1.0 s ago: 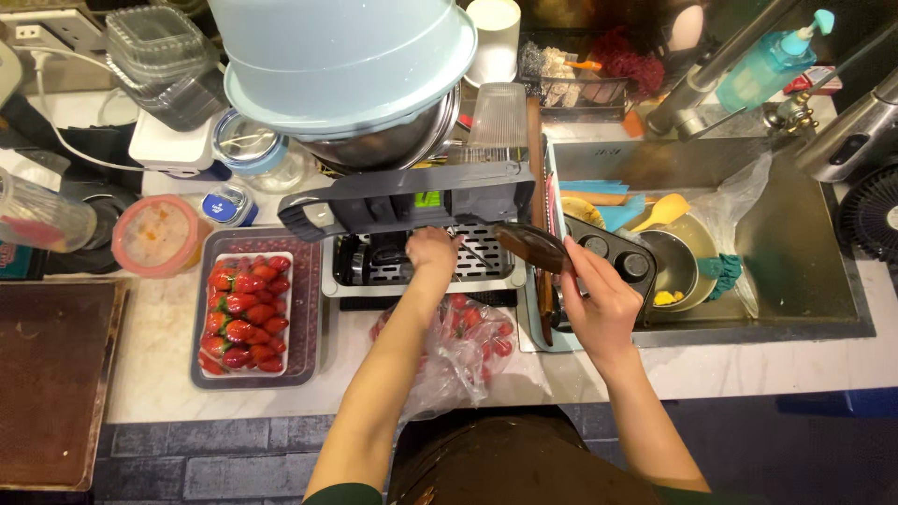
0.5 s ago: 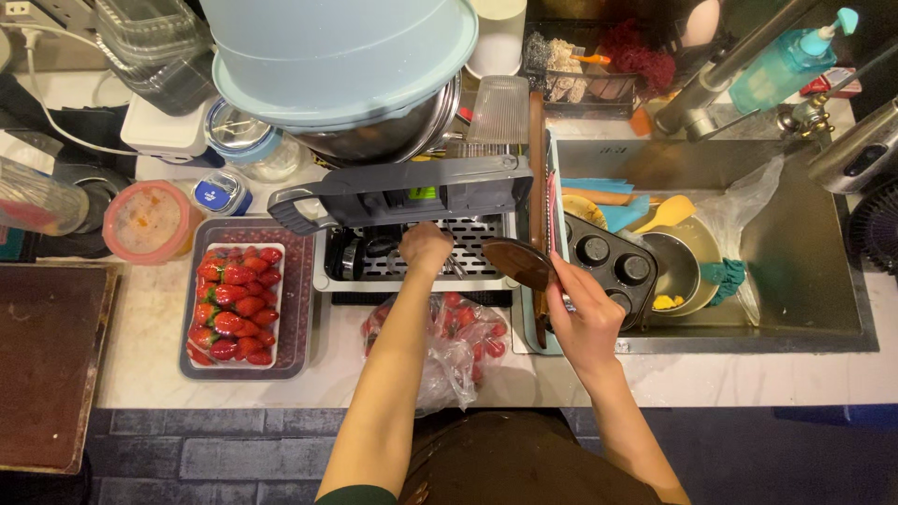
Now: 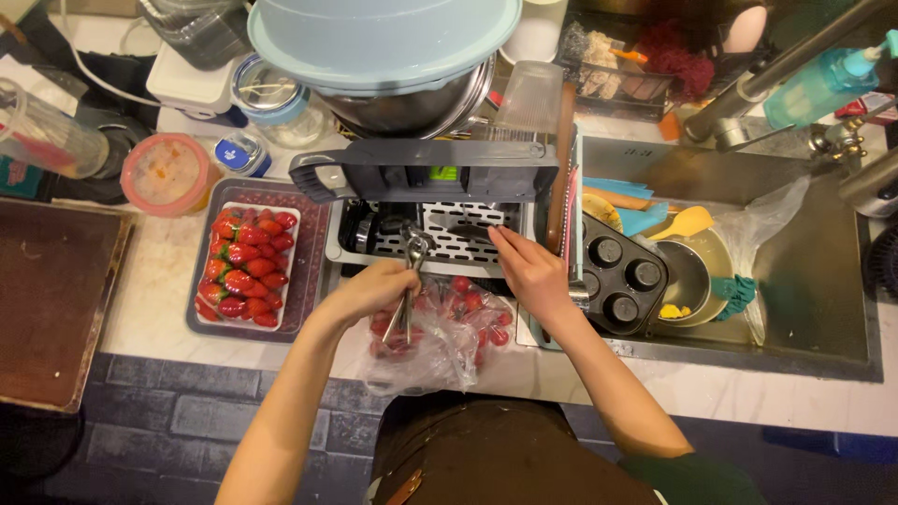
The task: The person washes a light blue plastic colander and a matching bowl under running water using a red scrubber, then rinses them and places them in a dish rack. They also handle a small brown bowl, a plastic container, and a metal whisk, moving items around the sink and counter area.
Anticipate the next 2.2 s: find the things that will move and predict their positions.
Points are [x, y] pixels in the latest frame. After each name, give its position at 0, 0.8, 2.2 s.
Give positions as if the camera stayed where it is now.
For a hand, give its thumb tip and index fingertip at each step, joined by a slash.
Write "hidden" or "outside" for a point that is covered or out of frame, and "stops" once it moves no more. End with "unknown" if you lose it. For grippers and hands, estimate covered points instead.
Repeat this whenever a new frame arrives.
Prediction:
small dark brown bowl: [474, 233] [377, 235] hidden
bunch of metal spoons: [411, 269] [264, 320] outside
left hand: [414, 283]/[412, 296] [278, 359]/[296, 355] outside
right hand: [505, 257]/[493, 232] [338, 366]/[323, 354] outside

